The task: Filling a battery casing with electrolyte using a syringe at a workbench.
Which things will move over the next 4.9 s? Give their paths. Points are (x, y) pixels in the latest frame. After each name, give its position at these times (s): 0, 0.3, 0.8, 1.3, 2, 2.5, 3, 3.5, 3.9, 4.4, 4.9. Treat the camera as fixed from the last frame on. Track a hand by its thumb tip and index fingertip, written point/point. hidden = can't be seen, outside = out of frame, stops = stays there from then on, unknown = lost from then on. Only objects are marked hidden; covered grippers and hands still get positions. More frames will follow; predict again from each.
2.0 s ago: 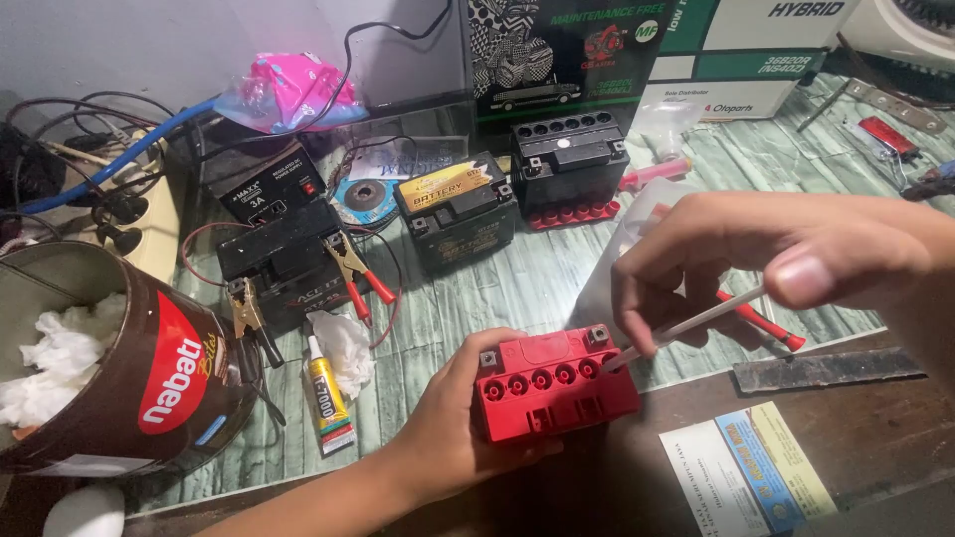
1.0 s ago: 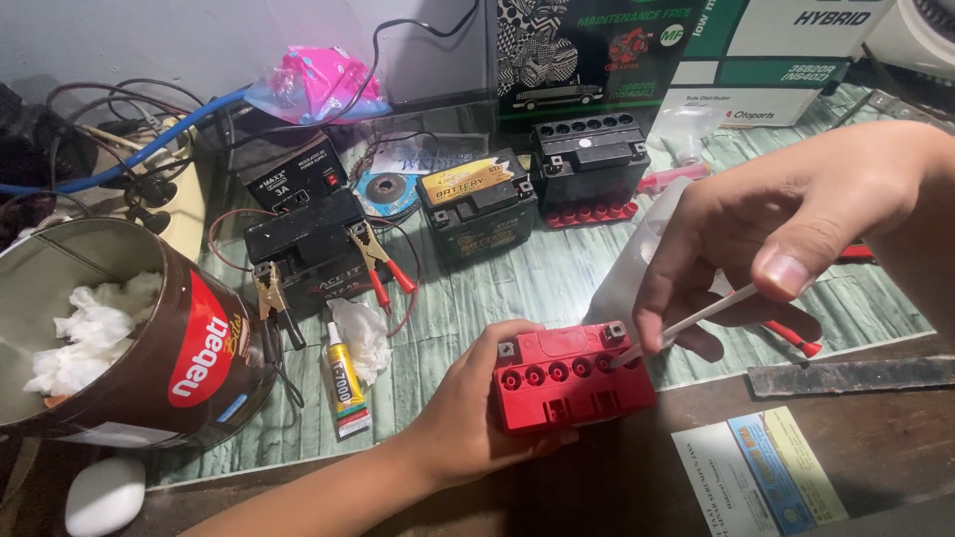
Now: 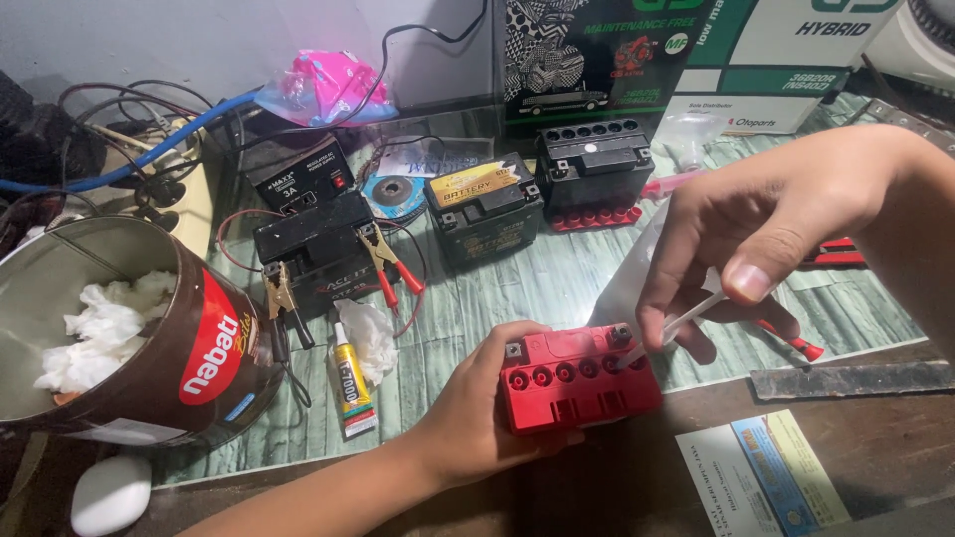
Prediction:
thin clear syringe with white plunger: (667, 330) (667, 330) (667, 335) (661, 333) (647, 344) (638, 344) (740, 266) (832, 166) (692, 214) (707, 225) (722, 235)
left hand: (574, 446)/(544, 334) (573, 447)/(545, 336) (573, 448)/(546, 337) (573, 445)/(545, 333) (572, 447)/(545, 335) (569, 447)/(544, 336) (569, 451)/(547, 339) (572, 460)/(545, 341) (608, 485)/(580, 326) (723, 419)/(723, 221) (730, 401)/(730, 202)
right hand: (739, 289)/(660, 353) (731, 291)/(658, 357) (704, 290)/(646, 352) (701, 310)/(661, 350) (677, 330)/(661, 366) (661, 327)/(656, 363) (825, 214)/(770, 252) (939, 87)/(858, 123) (712, 178)/(677, 187) (722, 198)/(716, 208) (721, 175)/(731, 186)

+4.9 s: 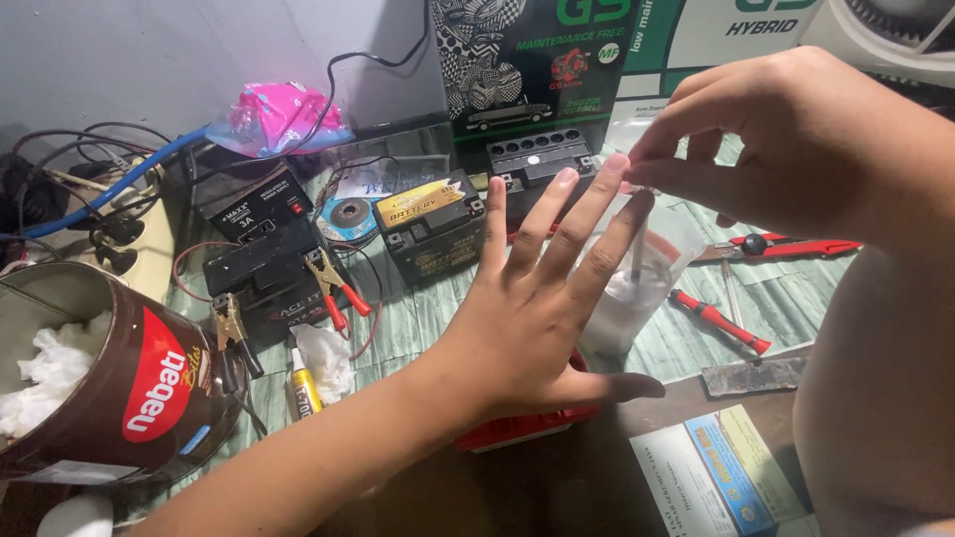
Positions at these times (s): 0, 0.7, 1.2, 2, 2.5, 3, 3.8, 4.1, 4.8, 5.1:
thin clear syringe with white plunger: (639, 239) (629, 228) (624, 224) (633, 200) (634, 203) (640, 203) (661, 227) (678, 277) (748, 332) (769, 340)
left hand: (661, 399)/(639, 206) (666, 405)/(635, 206) (660, 382)/(637, 199) (653, 375)/(639, 204) (652, 365)/(636, 222) (653, 363)/(654, 215) (631, 261)/(630, 253) (639, 279)/(647, 262) (494, 477)/(469, 351) (497, 459)/(460, 338)
right hand: (632, 181)/(646, 190) (626, 190)/(626, 160) (623, 188)/(608, 141) (649, 154)/(623, 94) (651, 130)/(640, 61) (651, 126)/(650, 90) (720, 192)/(674, 119) (771, 332)/(639, 270) (893, 437)/(707, 325) (857, 367)/(732, 327)

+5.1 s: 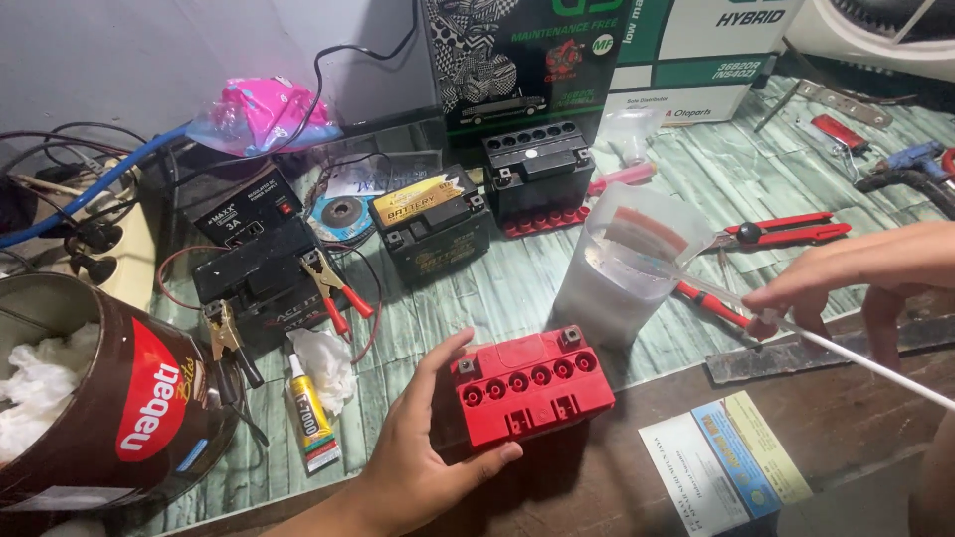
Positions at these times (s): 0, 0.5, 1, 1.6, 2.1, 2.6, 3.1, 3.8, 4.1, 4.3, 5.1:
thin clear syringe with white plunger: (783, 324) (749, 310) (731, 313) (698, 320) (612, 340) (585, 350) stops
left hand: (515, 455)/(469, 335) (520, 461)/(487, 350) stops
right hand: (876, 346)/(743, 312) (897, 454)/(734, 303) unknown

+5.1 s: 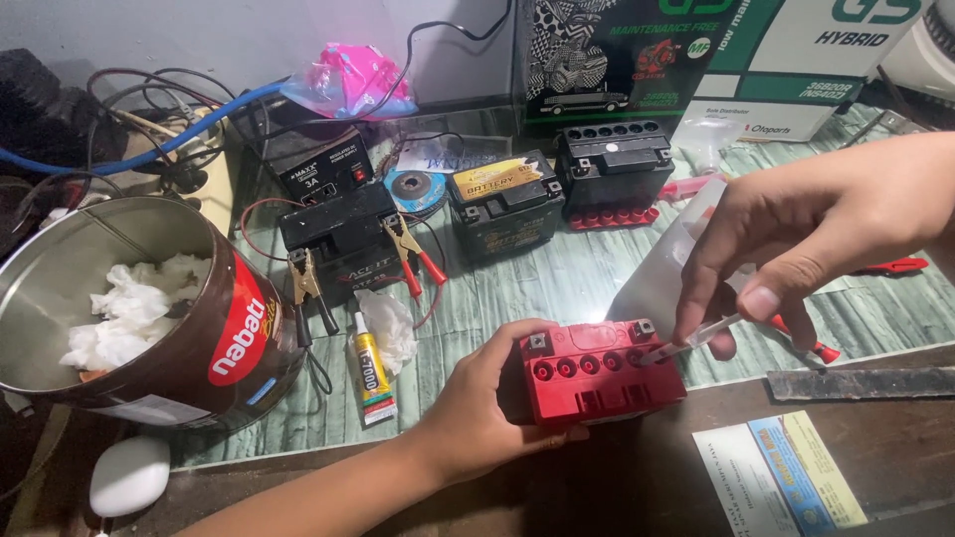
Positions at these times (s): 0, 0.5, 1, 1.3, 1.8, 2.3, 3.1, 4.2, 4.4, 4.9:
thin clear syringe with white plunger: (691, 340) (691, 336) (688, 341) (681, 344) (749, 315) outside (791, 202) (773, 202) (772, 198) (778, 194)
left hand: (580, 439)/(558, 333) (580, 442)/(557, 333) (582, 442)/(559, 333) (586, 444)/(559, 336) (587, 441)/(556, 333) (586, 475)/(557, 304) (799, 399)/(798, 234) (768, 370)/(796, 208) (770, 365)/(784, 201) (774, 375)/(780, 202)
right hand: (743, 309)/(686, 345) (726, 313)/(688, 345) (719, 322)/(689, 352) (709, 326)/(682, 356) (820, 287)/(769, 322) outside (770, 200)/(798, 194) (786, 185)/(772, 149) (779, 178)/(772, 139) (806, 158)/(801, 103)

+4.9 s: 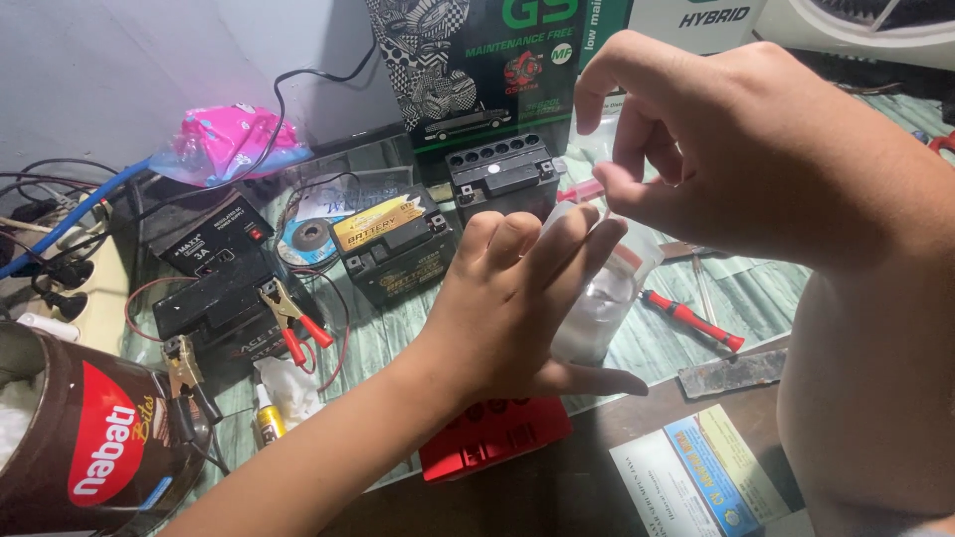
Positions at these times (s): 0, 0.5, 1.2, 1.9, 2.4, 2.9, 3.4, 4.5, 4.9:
thin clear syringe with white plunger: (604, 219) (605, 227) (602, 228) (611, 236) (607, 266) (629, 298) hidden (720, 355) (785, 244)
left hand: (641, 401)/(612, 225) (644, 418)/(608, 246) (623, 322)/(596, 225) (596, 280)/(595, 270) (594, 280)/(587, 270) (492, 465)/(416, 303) (490, 487)/(430, 345) (488, 493)/(449, 349) (487, 495)/(454, 355)
right hand: (623, 179)/(598, 129) (626, 172)/(606, 103) (652, 144)/(636, 75) (636, 168)/(622, 116) (646, 258)/(581, 272) (698, 315)/(607, 320) unknown

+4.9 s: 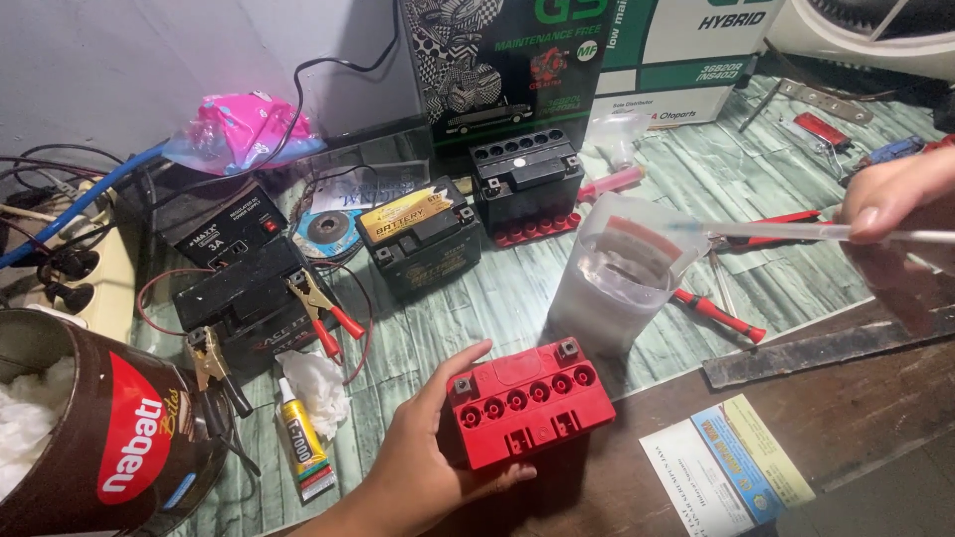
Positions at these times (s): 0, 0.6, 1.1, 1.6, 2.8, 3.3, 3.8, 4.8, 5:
thin clear syringe with white plunger: (828, 233) (651, 289) (591, 328) (589, 339) (583, 344) (576, 369) (564, 377) (578, 374) (575, 369)
right hand: (872, 222)/(902, 278) (727, 188)/(646, 323) (616, 261)/(600, 385) (617, 266)/(608, 377) (608, 295)/(573, 369) (615, 346)/(572, 376) (588, 372)/(590, 413) (595, 359)/(575, 399) (590, 359)/(572, 396)

